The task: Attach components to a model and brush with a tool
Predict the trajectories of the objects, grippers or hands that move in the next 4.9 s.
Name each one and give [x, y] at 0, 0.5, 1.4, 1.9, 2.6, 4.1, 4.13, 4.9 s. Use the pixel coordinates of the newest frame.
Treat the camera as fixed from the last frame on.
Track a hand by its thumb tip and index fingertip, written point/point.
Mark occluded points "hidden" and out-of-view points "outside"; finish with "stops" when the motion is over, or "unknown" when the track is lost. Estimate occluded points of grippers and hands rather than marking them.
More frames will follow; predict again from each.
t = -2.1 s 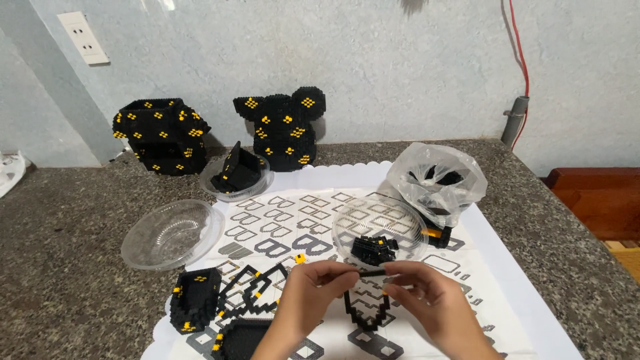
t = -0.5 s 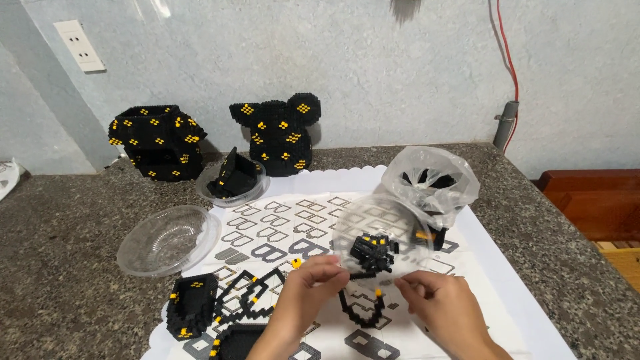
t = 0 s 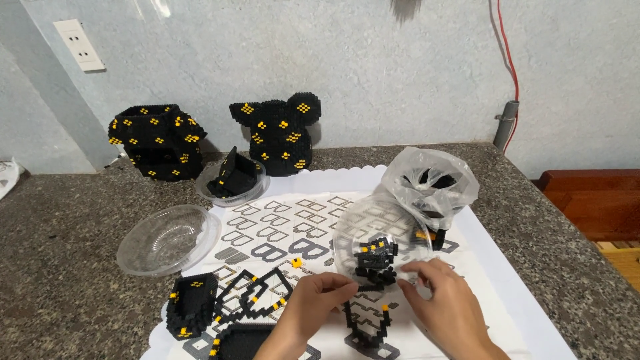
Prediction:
black brick frame with one yellow accent: [367, 315] [365, 318] [368, 319] [358, 311] [361, 317] [376, 316] [375, 316] [358, 304]
tiny black brick: hidden hidden [397, 278] [415, 253] [379, 286] hidden hidden hidden
left hand: [356, 286]/[358, 289] [355, 288]/[358, 292] [358, 288]/[358, 295] [347, 281]/[353, 289] [349, 289]/[362, 288] [367, 353]/[384, 337] [365, 347]/[384, 329] [337, 281]/[355, 269]
right hand: [400, 282]/[399, 272] [400, 287]/[400, 252] [398, 281]/[397, 282] [422, 259]/[413, 259] [382, 292]/[376, 293] [396, 287]/[380, 285] [396, 289]/[378, 285] [388, 297]/[376, 287]

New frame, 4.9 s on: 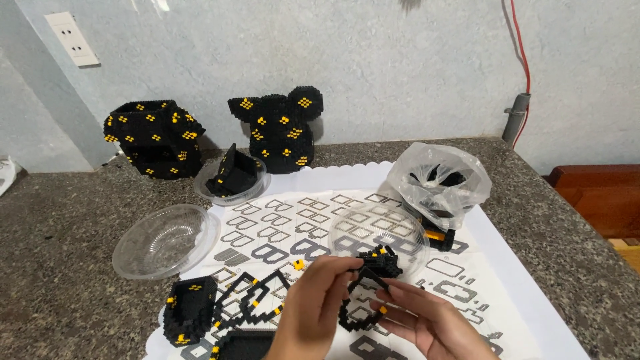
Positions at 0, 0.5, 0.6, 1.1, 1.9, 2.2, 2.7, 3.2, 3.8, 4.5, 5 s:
black brick frame with one yellow accent: [363, 300] [375, 305] [375, 304] [364, 284] [370, 271] [368, 273] [369, 269] [370, 268] [372, 265] [372, 264] [377, 252]
left hand: [343, 276]/[360, 264] [368, 296]/[382, 282] [363, 295]/[379, 280] [368, 293]/[381, 283] [370, 288]/[377, 277] [370, 291]/[379, 279] [378, 292]/[382, 287] [379, 292]/[381, 288] [372, 293]/[385, 288] [379, 288]/[387, 282] [375, 282]/[352, 240]
right hand: [394, 292]/[381, 282] [394, 292]/[381, 283] [393, 296]/[380, 283] [389, 309]/[381, 294] [397, 292]/[390, 284] [392, 297]/[381, 285] [394, 294]/[383, 282] [398, 293]/[385, 280] [401, 288]/[390, 277] [400, 285]/[391, 274] [410, 276]/[396, 263]

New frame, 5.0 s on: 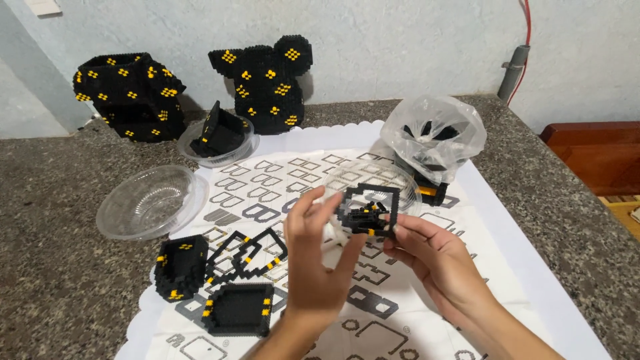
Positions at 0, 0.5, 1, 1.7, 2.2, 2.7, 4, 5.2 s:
black brick frame with one yellow accent: [367, 210] [363, 215] [364, 217] [353, 231] [353, 292] [350, 294] [348, 290] [347, 288]
small white plastic hammer: [336, 233] [336, 233] [336, 233] [336, 233] [328, 243] [356, 266] [352, 262] [350, 263]
left hand: [364, 236]/[341, 194] [364, 240]/[359, 212] [360, 240]/[360, 224] [330, 211]/[333, 202] [321, 246]/[311, 257] [343, 266]/[345, 275] [347, 268]/[354, 260] [340, 265]/[352, 258]
right hand: [399, 232]/[385, 220] [390, 244]/[380, 228] [388, 245]/[379, 229] [377, 255]/[369, 234] [365, 291]/[359, 253] [369, 309]/[357, 241] [367, 303]/[355, 243] [364, 302]/[354, 244]

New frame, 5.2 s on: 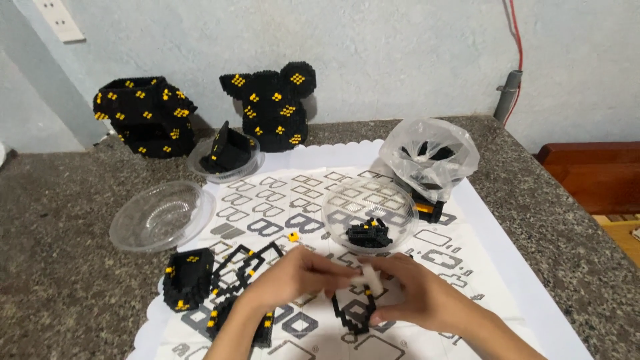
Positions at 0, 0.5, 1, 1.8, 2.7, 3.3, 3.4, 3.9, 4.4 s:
black brick frame with one yellow accent: [354, 305] [354, 301] [355, 300] [356, 299] [358, 304] [363, 294] [367, 291] [371, 287] [367, 284]
small white plastic hammer: [358, 280] [335, 257] [328, 273] [339, 256] [365, 282] [353, 261] [355, 260] [340, 261] [334, 266]
left hand: [348, 282]/[360, 275] [311, 271]/[325, 259] [309, 275]/[318, 273] [325, 261]/[331, 254] [363, 282]/[365, 275] [343, 261]/[346, 262] [346, 262]/[349, 262] [324, 275]/[329, 266] [264, 308]/[274, 297]
right hand: [371, 320]/[361, 261] [375, 318]/[363, 260] [374, 317]/[363, 261] [371, 318]/[360, 266] [374, 317]/[366, 257] [382, 313]/[366, 259] [384, 309]/[373, 256] [385, 310]/[375, 256] [385, 303]/[371, 258]

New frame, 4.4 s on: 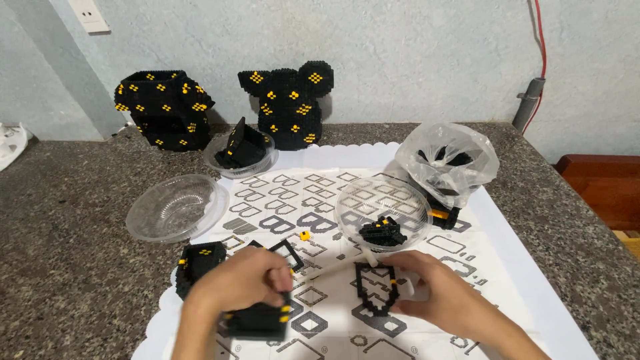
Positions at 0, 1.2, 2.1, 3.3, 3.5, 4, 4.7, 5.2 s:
flat black brick tray with yellow accents: [256, 312] [340, 315] [348, 326] [348, 319] stops
black brick frame with three yellow accents: [253, 251] [277, 273] [302, 286] [329, 262] [337, 267] [343, 269] [360, 259] [363, 259]
black brick frame with double yellow stripe: [283, 259] [300, 256] [332, 263] [321, 261] stops
left hand: [274, 304]/[284, 294] [262, 253]/[284, 245] [305, 270]/[312, 243] [330, 234]/[331, 223] [340, 236]/[343, 229] [343, 236]/[346, 227] [366, 263]/[365, 243] [371, 265]/[369, 243]
right hand: [394, 307]/[381, 261] [356, 352]/[337, 318] [355, 351]/[334, 312] [374, 283]/[366, 280] [386, 281]/[374, 274] [386, 275]/[371, 276] [398, 265]/[384, 261] [399, 263]/[385, 263]

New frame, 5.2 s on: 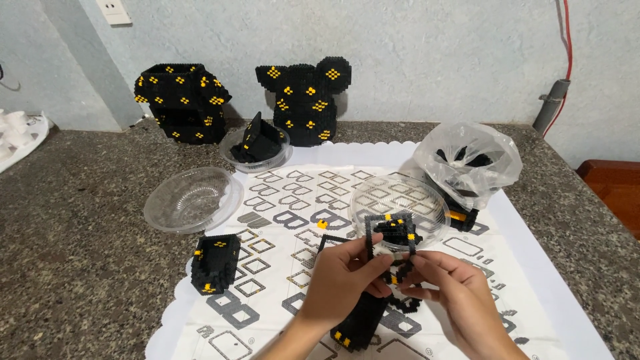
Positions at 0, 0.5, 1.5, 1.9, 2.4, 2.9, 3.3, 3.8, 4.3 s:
black brick frame with three yellow accents: [390, 248] [394, 253] [402, 245] stops
left hand: [389, 258]/[387, 237] [394, 263]/[391, 242] [293, 225]/[287, 224] [292, 227]/[302, 214] [293, 229]/[299, 220] [291, 228]/[296, 234] [290, 226]/[299, 222] [268, 230]/[296, 225] [274, 227]/[299, 222]
right hand: [416, 258]/[401, 258] [420, 260]/[406, 257] [430, 250]/[417, 245] [426, 250]/[412, 249] [430, 257]/[419, 254] stops

